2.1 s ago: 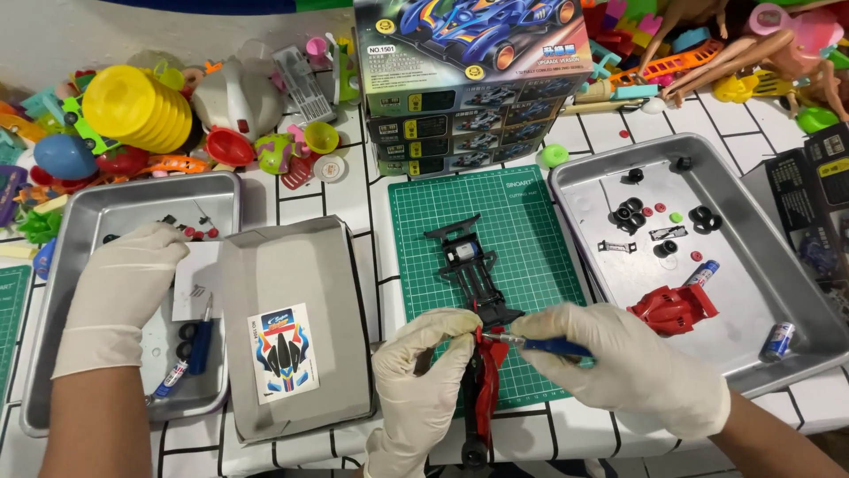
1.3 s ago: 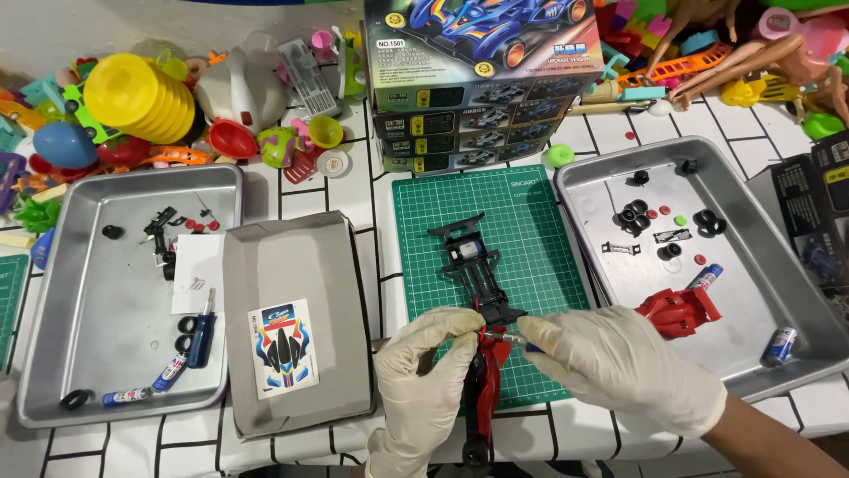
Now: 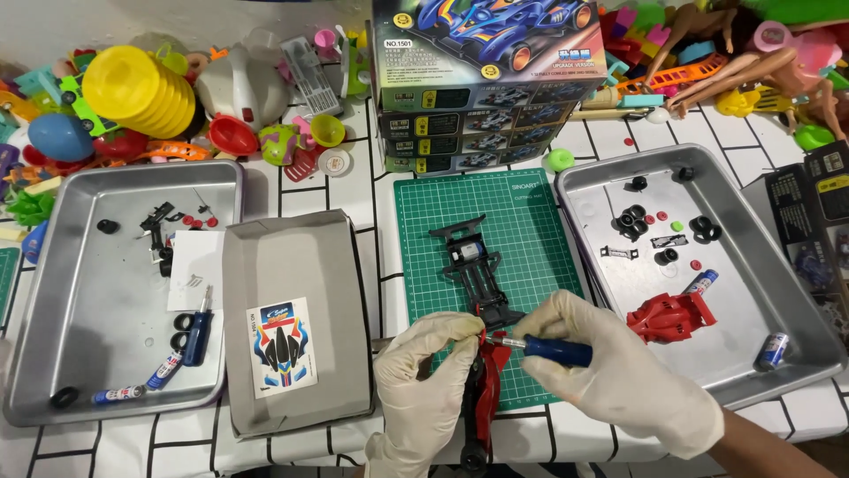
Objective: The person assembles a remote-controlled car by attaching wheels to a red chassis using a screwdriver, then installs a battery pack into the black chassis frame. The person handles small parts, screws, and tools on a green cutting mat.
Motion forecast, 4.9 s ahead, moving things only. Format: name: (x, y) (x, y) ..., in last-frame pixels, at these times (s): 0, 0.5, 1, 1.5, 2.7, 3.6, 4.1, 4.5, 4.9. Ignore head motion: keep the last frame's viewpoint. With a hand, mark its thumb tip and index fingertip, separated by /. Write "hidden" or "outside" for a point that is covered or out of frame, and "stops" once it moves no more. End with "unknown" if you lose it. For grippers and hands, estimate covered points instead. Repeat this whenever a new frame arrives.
red toy car with black wheels: (483, 392) (482, 394) (475, 382) (455, 383) (486, 392) (509, 399) (460, 350) (439, 335) (451, 325)
blue-handled screwdriver: (544, 348) (547, 352) (537, 311) (516, 294) (546, 354) (560, 349) (541, 316) (584, 329) (584, 329)
left hand: (477, 335)/(480, 329) (479, 339)/(484, 332) (464, 312)/(468, 303) (450, 343)/(424, 297) (487, 374)/(470, 328) (515, 360)/(502, 314) (438, 307)/(424, 276) (404, 308)/(388, 284) (419, 329)/(391, 308)
right hand: (532, 365)/(521, 338) (529, 361)/(525, 339) (519, 315)/(517, 321) (500, 304)/(495, 305) (497, 355)/(505, 343) (507, 338)/(511, 321) (530, 314)/(529, 288) (455, 370)/(478, 311) (445, 364)/(473, 300)

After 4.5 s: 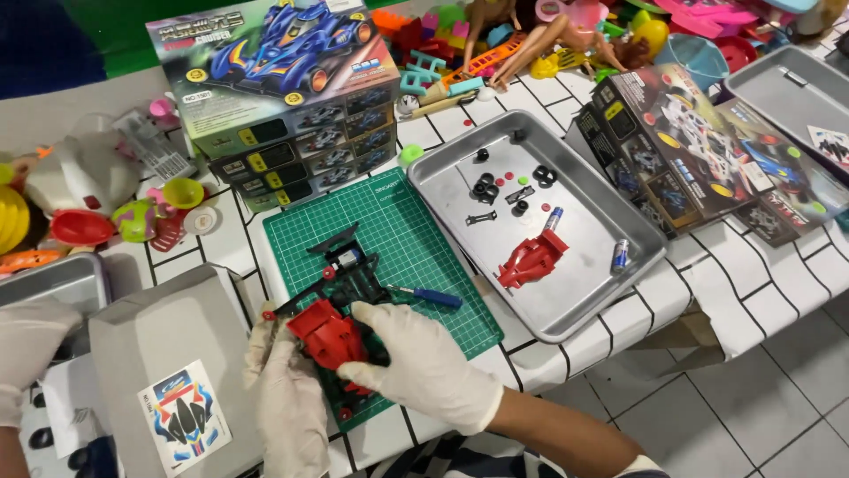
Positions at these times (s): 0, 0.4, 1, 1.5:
red toy car with black wheels: (328, 340) (336, 327) (362, 300) (377, 303)
left hand: (289, 327)/(271, 310) (302, 340)/(276, 331) (372, 381)/(334, 351) (388, 393)/(346, 349)
right hand: (345, 366)/(357, 307) (337, 364)/(351, 298) (353, 332)/(380, 256) (365, 336)/(394, 265)

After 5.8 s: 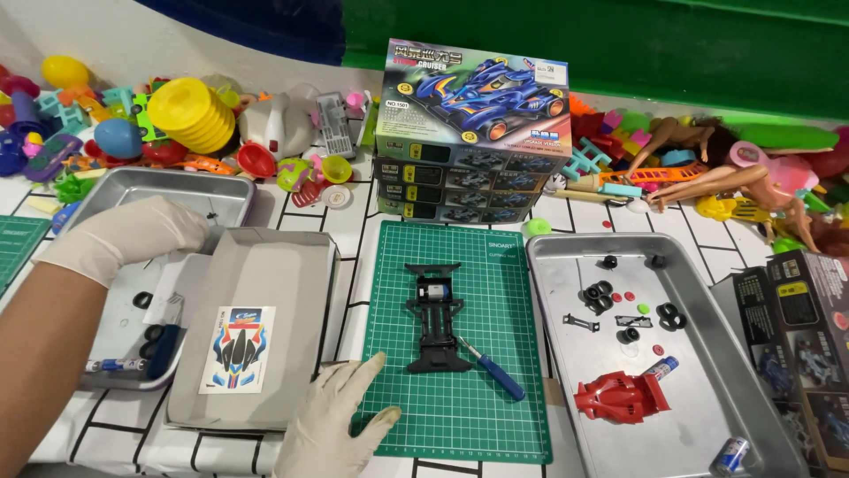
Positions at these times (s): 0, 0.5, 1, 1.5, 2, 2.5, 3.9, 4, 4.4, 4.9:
black chassis frame with motor: (435, 319) (435, 319) (435, 319) (438, 343) (439, 345) (427, 359) (435, 353) (428, 351) (415, 332) (394, 331)
blue and white AA battery: (661, 369) (661, 369) (661, 369) (661, 369) (661, 369) hidden hidden hidden (563, 381) (443, 364)
left hand: (396, 409)/(383, 354) (406, 372)/(413, 360) (412, 387)/(401, 372) (423, 346)/(416, 321) (422, 345)/(424, 316) (417, 342)/(410, 319) (416, 343)/(411, 321) (419, 344)/(420, 323) (427, 356)/(417, 307) (428, 364)/(419, 310)

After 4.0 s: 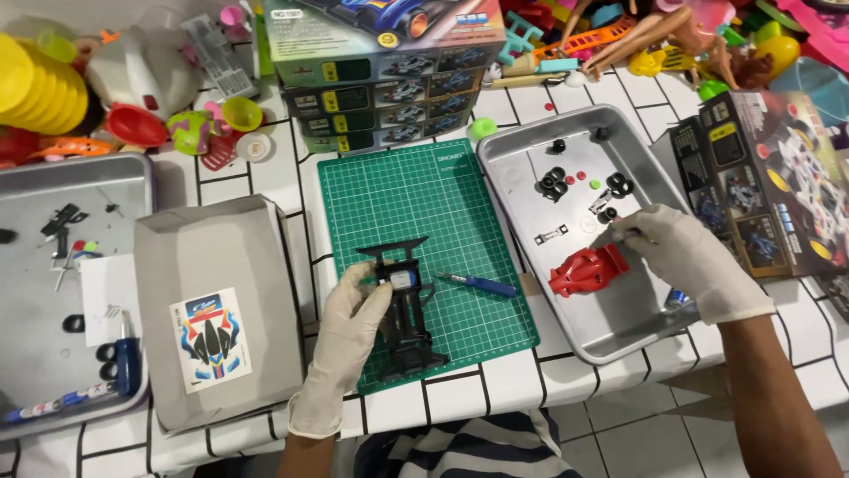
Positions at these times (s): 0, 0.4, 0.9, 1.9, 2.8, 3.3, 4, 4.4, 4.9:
black chassis frame with motor: (403, 309) (385, 297) (362, 302) (343, 290) (402, 283) (391, 291) (380, 300) (382, 303) (384, 320)
blue and white AA battery: hidden (533, 281) (417, 297) (403, 302) (404, 290) (402, 297) (403, 299) (402, 292) (422, 285)
blue and white AA battery: (678, 297) (678, 297) (678, 297) (678, 297) (678, 297) (680, 285) (682, 266) (576, 304) (464, 313)
left hand: (389, 284)/(384, 262) (400, 294)/(376, 248) (404, 301)/(379, 250) (400, 304)/(379, 260) (403, 293)/(388, 259) (401, 287)/(389, 270) (395, 282)/(382, 267) (367, 279)/(354, 254) (395, 339)/(364, 272)
right hand: (631, 234)/(616, 226) (533, 282)/(531, 243) (418, 298)/(418, 271) (409, 305)/(405, 277) (491, 287)/(482, 269) (673, 282)/(687, 286) (680, 270)/(682, 256) (586, 301)/(590, 285) (472, 292)/(465, 291)

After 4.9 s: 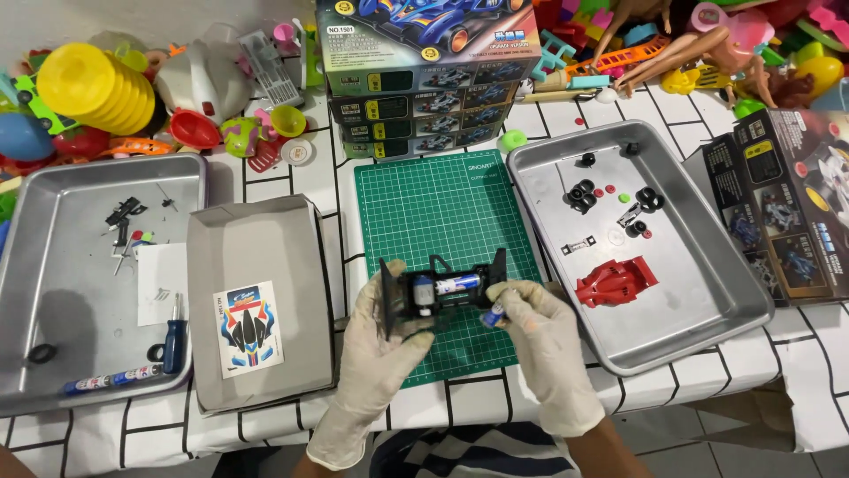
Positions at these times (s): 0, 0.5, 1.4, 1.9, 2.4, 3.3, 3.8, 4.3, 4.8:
black chassis frame with motor: (443, 289) (455, 342) (456, 329) (456, 331) (454, 337) (453, 338) (452, 338) (451, 334) (444, 329)
blue and white AA battery: (456, 283) (456, 323) (451, 315) (448, 319) (449, 340) (448, 336) (445, 334) (444, 331) (451, 327)
blue and white AA battery: (495, 315) (478, 289) (472, 323) (466, 334) (463, 338) (462, 338) (459, 335) (459, 328) (464, 327)
left hand: (429, 334)/(401, 269) (466, 346)/(460, 334) (461, 327)/(464, 310) (458, 328)/(453, 293) (444, 336)/(448, 308) (440, 311)/(424, 331) (437, 308)/(425, 328) (432, 303)/(421, 324) (426, 304)/(417, 319)
right hand: (503, 295)/(496, 294) (472, 288)/(470, 296) (474, 308)/(479, 289) (468, 313)/(460, 290) (458, 324)/(461, 301) (461, 324)/(454, 301) (456, 324)/(450, 302) (456, 329)/(451, 292) (442, 329)/(434, 305)

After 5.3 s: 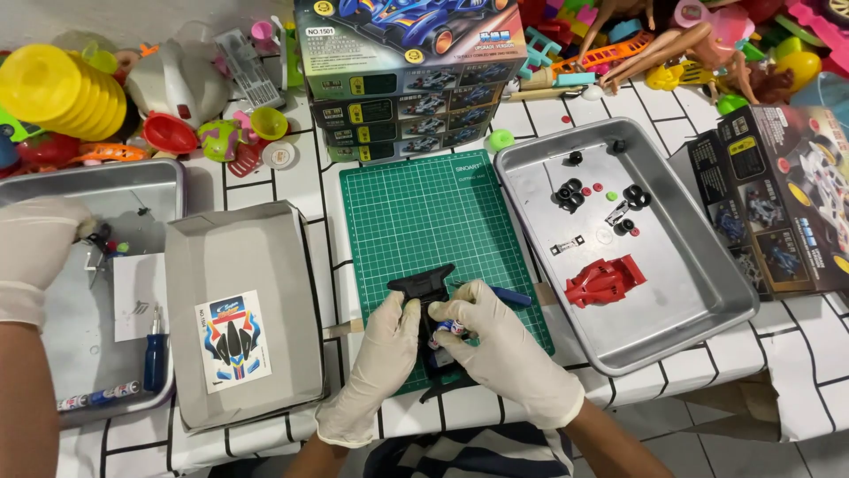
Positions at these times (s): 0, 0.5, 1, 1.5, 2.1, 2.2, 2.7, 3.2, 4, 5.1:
blue and white AA battery: (447, 328) (626, 307) (639, 316) stops
blue and white AA battery: (458, 329) (646, 311) (663, 315) (663, 315) (663, 315) (663, 315) (663, 315) (663, 315) (663, 315) hidden
red car body shell: (604, 281) (604, 281) (604, 281) (604, 281) (604, 281) (604, 278) (658, 262) (669, 253) (685, 259) (685, 259)
left hand: (413, 303)/(399, 323) (414, 308)/(399, 290) (423, 314)/(402, 332) (428, 313)/(440, 319) (422, 310)/(413, 329) (422, 311)/(408, 304) (425, 309)/(428, 324) (425, 310)/(427, 324) (426, 309)/(433, 320) (431, 313)/(422, 321)
right hand: (441, 338)/(428, 310) (616, 308)/(617, 291) (534, 299)/(532, 279) (448, 318)/(445, 310) (625, 274)/(629, 238) (630, 275)/(630, 241) (685, 261)/(694, 232) (695, 254)/(699, 225) (657, 232)/(647, 227) (585, 250)/(569, 232)

